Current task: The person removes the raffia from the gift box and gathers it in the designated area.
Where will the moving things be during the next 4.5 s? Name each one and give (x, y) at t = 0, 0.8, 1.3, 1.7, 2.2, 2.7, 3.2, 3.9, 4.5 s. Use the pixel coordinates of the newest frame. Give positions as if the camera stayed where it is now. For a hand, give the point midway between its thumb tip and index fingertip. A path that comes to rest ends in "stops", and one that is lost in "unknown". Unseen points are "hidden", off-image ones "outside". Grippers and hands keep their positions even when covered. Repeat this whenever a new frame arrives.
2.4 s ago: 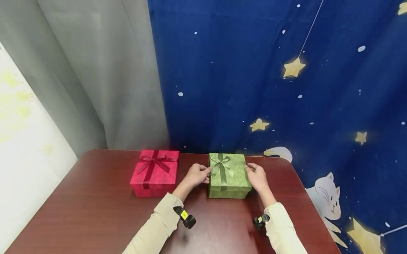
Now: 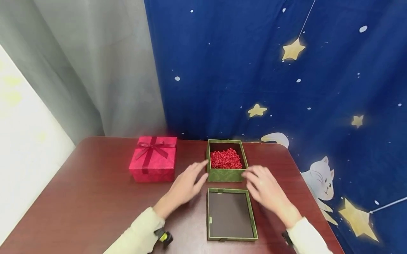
bunch of red raffia: (226, 159) (222, 158) (220, 158) (249, 140) (263, 162) (261, 168) (265, 170) stops
left hand: (206, 171) (210, 157) (210, 157) (209, 155) (210, 155) (210, 155) (179, 153) (133, 152) (133, 150)
right hand: (241, 180) (211, 159) (214, 159) (244, 135) (259, 154) (258, 155) (231, 136) (173, 149) (172, 149)

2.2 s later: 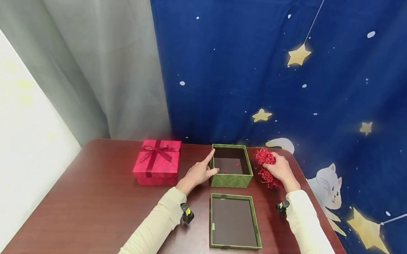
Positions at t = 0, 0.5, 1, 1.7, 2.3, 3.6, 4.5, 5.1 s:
red gift box lid: (158, 157) (158, 157) (158, 157) (158, 157) (159, 154) (146, 219) (145, 223) (145, 223)
bunch of red raffia: (267, 167) (266, 174) (270, 175) stops
left hand: (213, 159) (214, 159) (182, 157) (137, 155) (137, 153) (118, 220) (151, 166) (166, 162)
right hand: (263, 160) (263, 160) (235, 141) (177, 152) (176, 153) (168, 220) (170, 162) (169, 160)

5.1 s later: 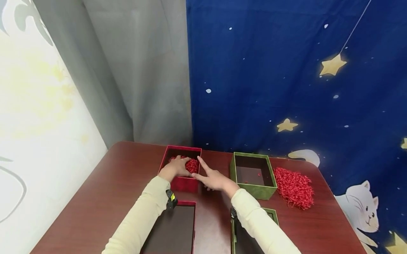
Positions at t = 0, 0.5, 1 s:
bunch of red raffia: (188, 166) (186, 164) (151, 144)
left hand: (187, 168) (183, 160) (145, 135)

